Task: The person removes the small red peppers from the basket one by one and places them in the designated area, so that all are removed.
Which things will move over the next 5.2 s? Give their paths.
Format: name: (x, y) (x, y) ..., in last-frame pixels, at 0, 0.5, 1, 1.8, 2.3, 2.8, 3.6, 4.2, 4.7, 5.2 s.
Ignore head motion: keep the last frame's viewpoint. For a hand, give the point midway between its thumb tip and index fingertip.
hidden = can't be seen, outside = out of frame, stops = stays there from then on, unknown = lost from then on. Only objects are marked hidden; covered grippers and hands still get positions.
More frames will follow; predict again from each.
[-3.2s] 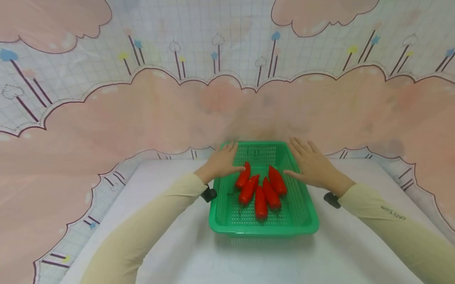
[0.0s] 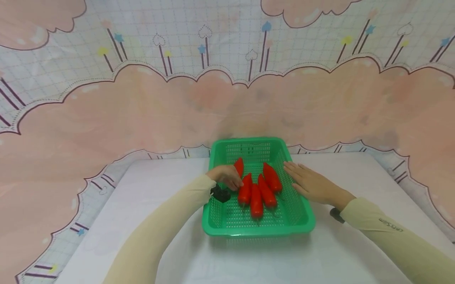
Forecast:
small red pepper: (245, 190) (247, 190) (249, 190) (249, 190) (248, 189) (248, 186) (250, 175) (251, 167) (247, 159) (240, 156)
left hand: (237, 184) (242, 183) (244, 185) (246, 186) (244, 184) (244, 180) (245, 172) (246, 164) (240, 156) (234, 153)

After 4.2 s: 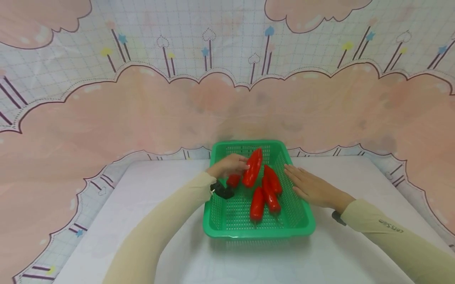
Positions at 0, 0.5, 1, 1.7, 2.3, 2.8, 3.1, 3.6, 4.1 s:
small red pepper: (252, 169) (248, 160) (241, 158) (232, 155) (221, 151) (209, 152) (202, 153) (198, 159) (196, 164)
left hand: (247, 166) (241, 158) (235, 155) (225, 154) (215, 150) (204, 150) (198, 151) (192, 157) (191, 162)

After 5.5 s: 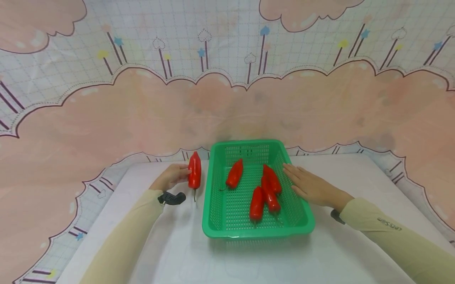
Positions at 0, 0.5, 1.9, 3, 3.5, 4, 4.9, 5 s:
left hand: (188, 169) (188, 170) (184, 175) (181, 177) (181, 176) (181, 175) (177, 159) (178, 157)

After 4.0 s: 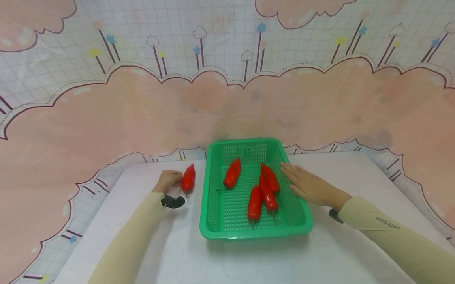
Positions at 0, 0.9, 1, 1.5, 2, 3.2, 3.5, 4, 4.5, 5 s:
left hand: (178, 176) (173, 159) (174, 157) (186, 148) (205, 145) (244, 167) (248, 174) (250, 181) (249, 188) (249, 192)

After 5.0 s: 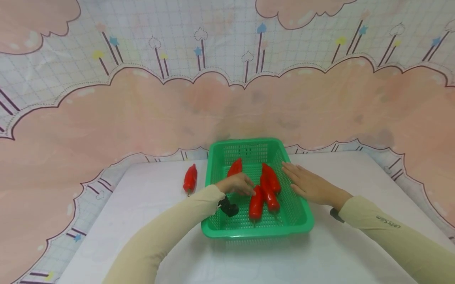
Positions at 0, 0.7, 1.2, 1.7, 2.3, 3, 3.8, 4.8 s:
left hand: (250, 191) (250, 194) (251, 200) (252, 200) (248, 196) (247, 197) stops

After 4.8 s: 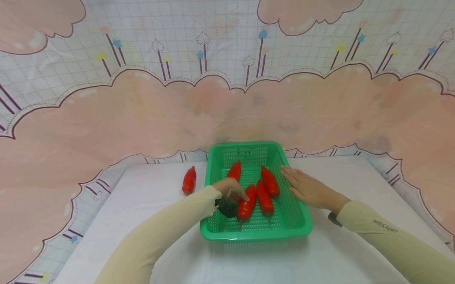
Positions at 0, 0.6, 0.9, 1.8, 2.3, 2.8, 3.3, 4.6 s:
small red pepper: (247, 203) (248, 195) (250, 191) (251, 188) (248, 177) (241, 168) (232, 160) (194, 159)
left hand: (243, 199) (243, 191) (245, 186) (247, 183) (241, 172) (235, 165) (226, 158) (184, 156)

